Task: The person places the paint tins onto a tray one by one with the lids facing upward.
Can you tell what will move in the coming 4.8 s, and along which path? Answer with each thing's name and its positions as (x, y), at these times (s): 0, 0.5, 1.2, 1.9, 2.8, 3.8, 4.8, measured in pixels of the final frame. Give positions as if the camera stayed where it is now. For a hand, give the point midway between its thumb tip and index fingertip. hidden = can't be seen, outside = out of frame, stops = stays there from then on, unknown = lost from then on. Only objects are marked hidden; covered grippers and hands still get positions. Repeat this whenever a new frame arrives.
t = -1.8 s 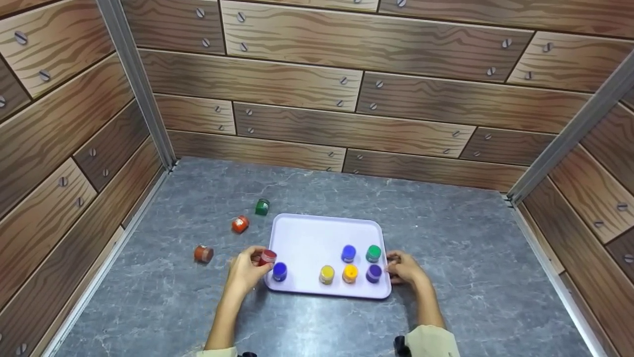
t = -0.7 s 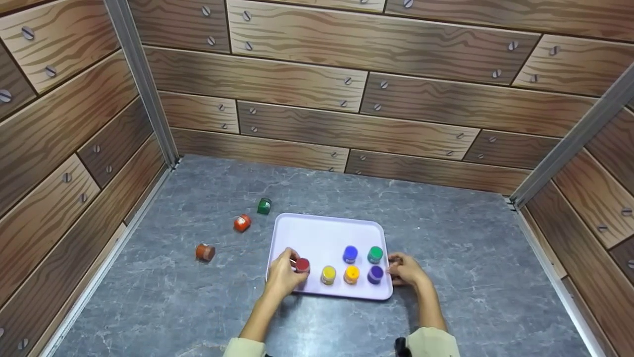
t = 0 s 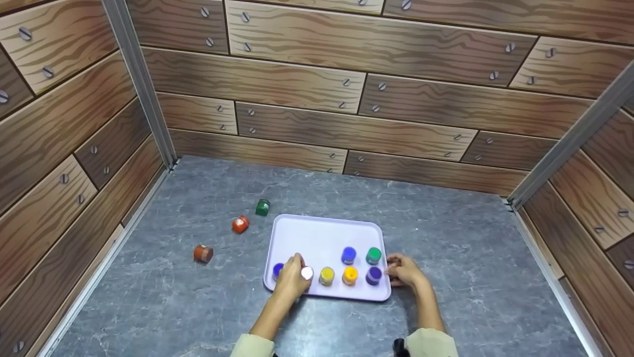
brown paint tin: (203, 254) (203, 254) (203, 254) hidden (207, 252) (209, 245) (220, 240)
left hand: (316, 276) (318, 273) (281, 238) (223, 239) (217, 253) (218, 248) (232, 244)

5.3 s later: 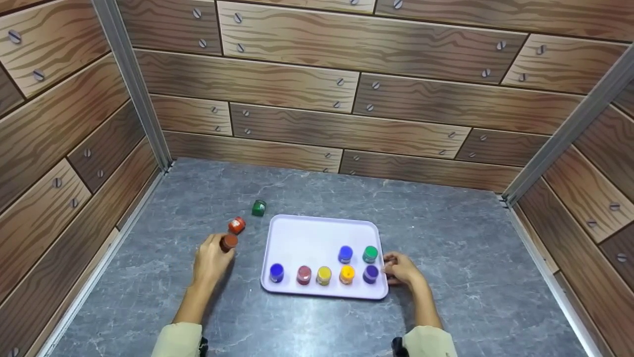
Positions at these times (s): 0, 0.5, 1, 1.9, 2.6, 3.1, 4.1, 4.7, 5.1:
brown paint tin: (229, 243) (240, 242) (254, 240) (267, 240) (278, 249) stops
left hand: (242, 245) (253, 244) (266, 242) (280, 243) (291, 252) (291, 255) (250, 223) (251, 228) (251, 232)

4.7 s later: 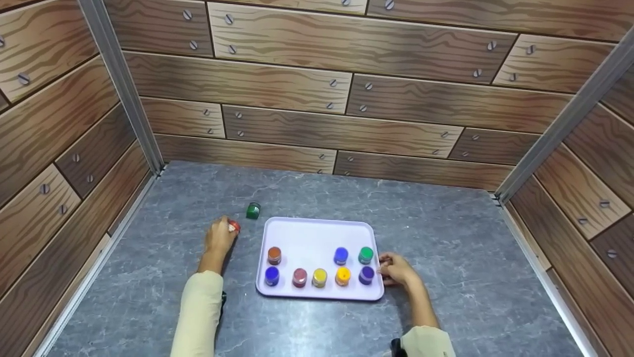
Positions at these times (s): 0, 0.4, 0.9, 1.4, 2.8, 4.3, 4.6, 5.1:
orange-red paint tin: (233, 228) (235, 231) (233, 230) (237, 228) (257, 232) (293, 245) (298, 248) (302, 252)
left hand: (245, 231) (246, 235) (245, 235) (249, 232) (272, 235) (304, 247) (307, 249) (313, 253)

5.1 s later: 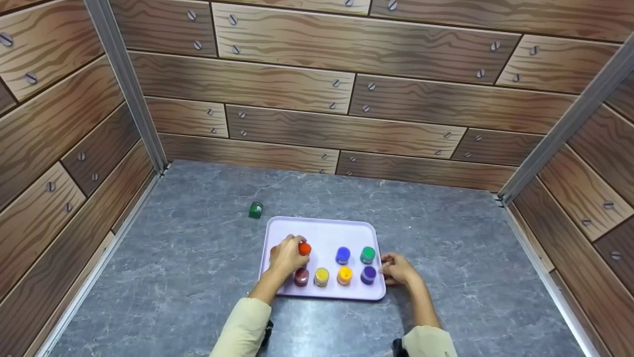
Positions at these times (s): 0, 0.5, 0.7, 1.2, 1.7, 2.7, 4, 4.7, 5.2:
dark green paint tin: (256, 209) (256, 209) (256, 209) (256, 209) (258, 210) (259, 211) (256, 222) (258, 222) (262, 220)
left hand: (315, 253) (315, 255) (316, 255) (301, 228) (266, 204) (271, 212) (266, 220) (269, 220) (272, 217)

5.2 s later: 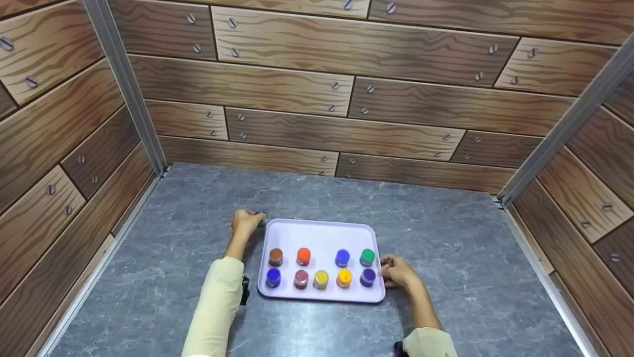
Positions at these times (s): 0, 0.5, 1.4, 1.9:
dark green paint tin: (262, 222) (266, 225) (276, 229) (279, 234)
left hand: (271, 220) (276, 222) (288, 229) (292, 235)

